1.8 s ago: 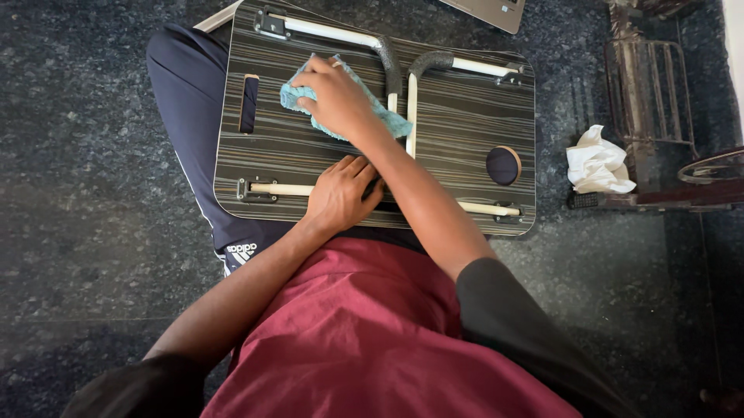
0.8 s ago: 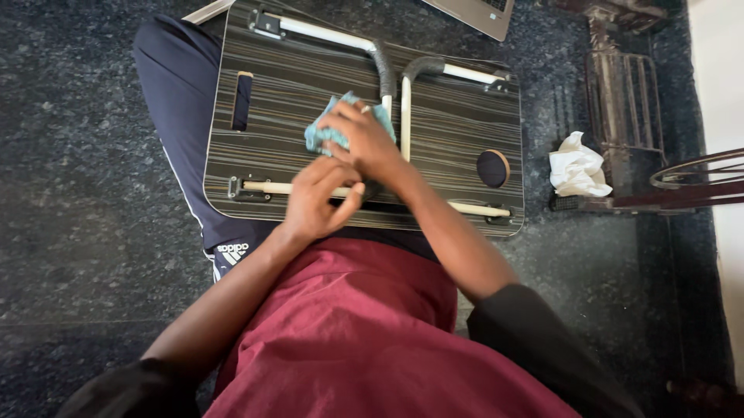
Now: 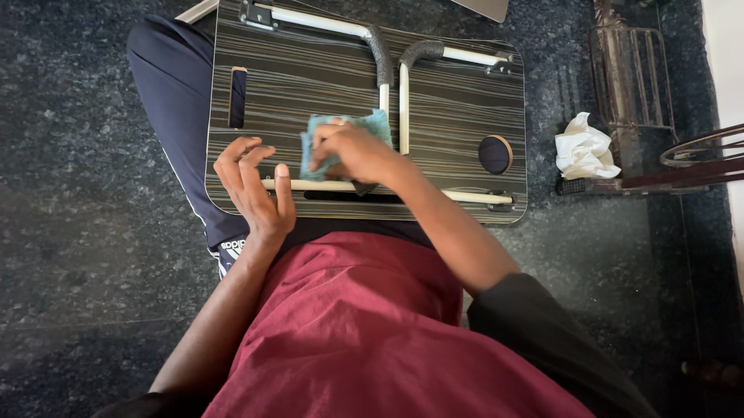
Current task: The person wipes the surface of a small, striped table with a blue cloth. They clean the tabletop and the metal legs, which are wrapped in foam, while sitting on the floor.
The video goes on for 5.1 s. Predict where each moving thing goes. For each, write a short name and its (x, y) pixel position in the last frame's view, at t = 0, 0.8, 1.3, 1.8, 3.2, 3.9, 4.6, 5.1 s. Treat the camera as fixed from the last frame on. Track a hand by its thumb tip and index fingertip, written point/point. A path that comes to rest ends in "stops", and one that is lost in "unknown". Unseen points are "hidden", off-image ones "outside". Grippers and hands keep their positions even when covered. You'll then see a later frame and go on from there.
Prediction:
blue cloth: (343, 139) (288, 124) (282, 126) (305, 131) (290, 122) (312, 174) (361, 190) (390, 192)
left hand: (283, 164)/(268, 149) (253, 183)/(238, 153) (250, 176)/(237, 151) (255, 172)/(245, 154) (191, 197)/(180, 166) (153, 179)/(173, 145) (271, 172)/(263, 161) (322, 182)/(326, 167)
right hand: (326, 179)/(311, 170) (249, 164)/(232, 152) (245, 155)/(219, 145) (265, 158)/(254, 144) (228, 123)/(231, 118) (273, 211)/(257, 197) (336, 209)/(333, 193) (372, 206)/(372, 193)

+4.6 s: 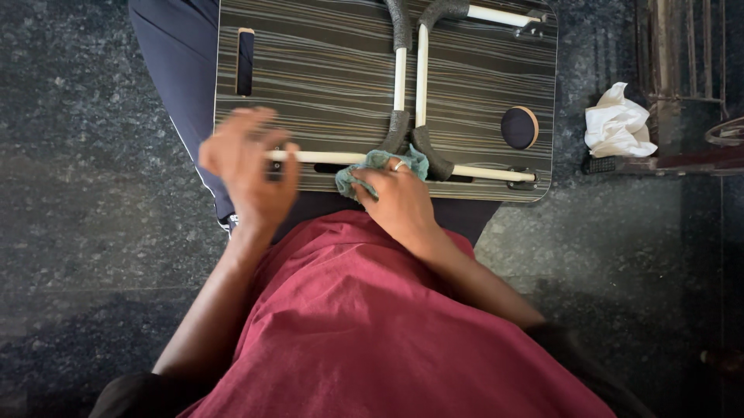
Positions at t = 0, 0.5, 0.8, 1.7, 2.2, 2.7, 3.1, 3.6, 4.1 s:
blue cloth: (381, 170) (412, 173) (408, 174) (361, 83) (449, 192) (499, 140) (474, 121) (489, 67) (485, 90)
left hand: (291, 148)/(283, 136) (342, 160)/(347, 145) (332, 147)/(327, 140) (257, 134)/(272, 149) (331, 143)/(310, 146) (364, 163)/(357, 132) (361, 166)/(358, 131) (363, 165)/(353, 134) (361, 160)/(351, 140)
right hand: (355, 188)/(353, 172) (392, 187)/(393, 173) (387, 189)/(387, 174) (326, 68)/(331, 61) (433, 170)/(431, 156) (498, 109)/(508, 98) (447, 105)/(453, 90) (448, 56)/(455, 33) (465, 80)/(462, 66)

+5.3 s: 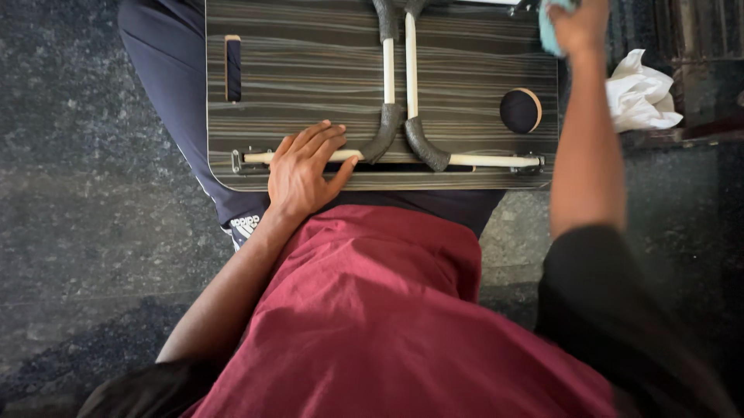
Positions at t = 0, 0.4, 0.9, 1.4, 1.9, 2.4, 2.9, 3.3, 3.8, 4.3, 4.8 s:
blue cloth: (485, 65) (486, 63) (343, 15) (314, 98) (298, 81) (316, 91) (338, 108) (348, 98) (422, 98) (337, 126) (337, 52)
striped folding table with metal legs: (381, 79) (366, 78) (354, 79) (356, 81) (369, 79) (374, 84) (375, 82) (372, 82) (364, 83) (357, 80) (345, 81)
left hand: (353, 158)/(342, 140) (347, 158)/(334, 135) (339, 159)/(328, 147) (338, 160)/(334, 152) (336, 163)/(332, 157) (336, 164)/(333, 160) (334, 162)/(329, 161) (329, 157)/(316, 147) (300, 133)/(290, 123) (172, 129)/(211, 129) (171, 131)/(213, 132)

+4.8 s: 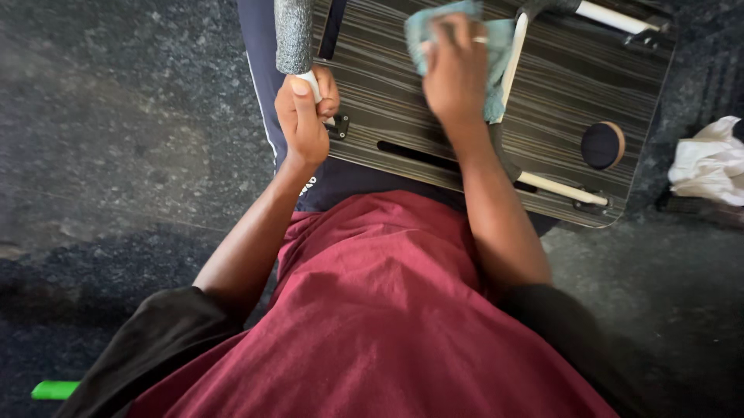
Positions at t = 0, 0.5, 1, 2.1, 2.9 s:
blue cloth: (463, 52) (452, 40) (454, 42) (655, 199) (641, 154)
striped folding table with metal legs: (479, 87) (475, 95) (477, 94) (510, 96) (516, 103)
left hand: (295, 86)/(326, 98) (296, 82)/(323, 97) (300, 90)/(326, 100) (463, 170)/(501, 149) (515, 180)/(547, 177)
right hand: (421, 55)/(416, 36) (406, 37)/(407, 6) (423, 44)/(416, 20) (707, 188)/(711, 178) (610, 107)/(607, 108)

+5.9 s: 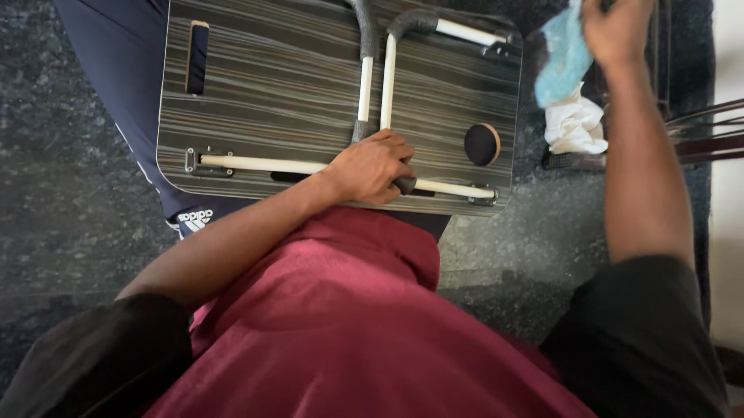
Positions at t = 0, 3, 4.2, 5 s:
blue cloth: (564, 56) outside outside outside
striped folding table with metal legs: (343, 95) (361, 98) (370, 109) (363, 96)
left hand: (394, 190)/(409, 178) (407, 192)/(419, 164) (404, 196)/(413, 171) (399, 205)/(414, 174)
right hand: (584, 16)/(590, 2) outside outside outside

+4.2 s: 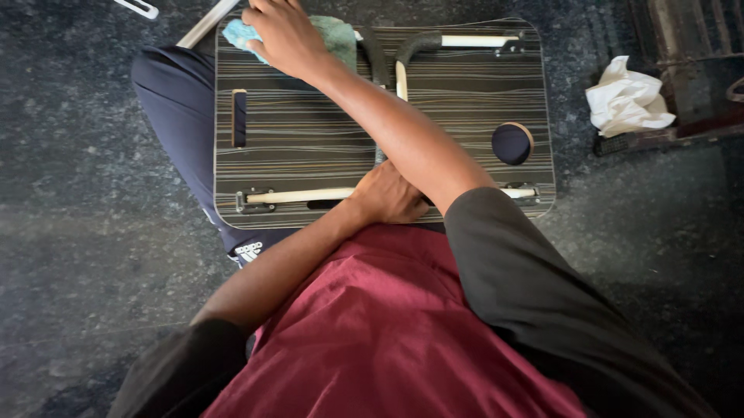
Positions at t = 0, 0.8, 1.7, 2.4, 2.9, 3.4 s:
blue cloth: (296, 41) (304, 40) (295, 27) (282, 28) (305, 39) (263, 129)
striped folding table with metal legs: (384, 125) (372, 114) (372, 108) (375, 108) (383, 110) (377, 109)
left hand: (427, 203)/(433, 177) (420, 210)/(431, 179) (226, 32)/(203, 5) (226, 34)/(208, 12) (218, 35)/(204, 15) (208, 31)/(208, 13)
right hand: (246, 44)/(249, 20) (267, 19)/(281, 14) (252, 28)/(242, 9) (254, 10)/(266, 6) (264, 12)/outside (258, 123)/(247, 104)

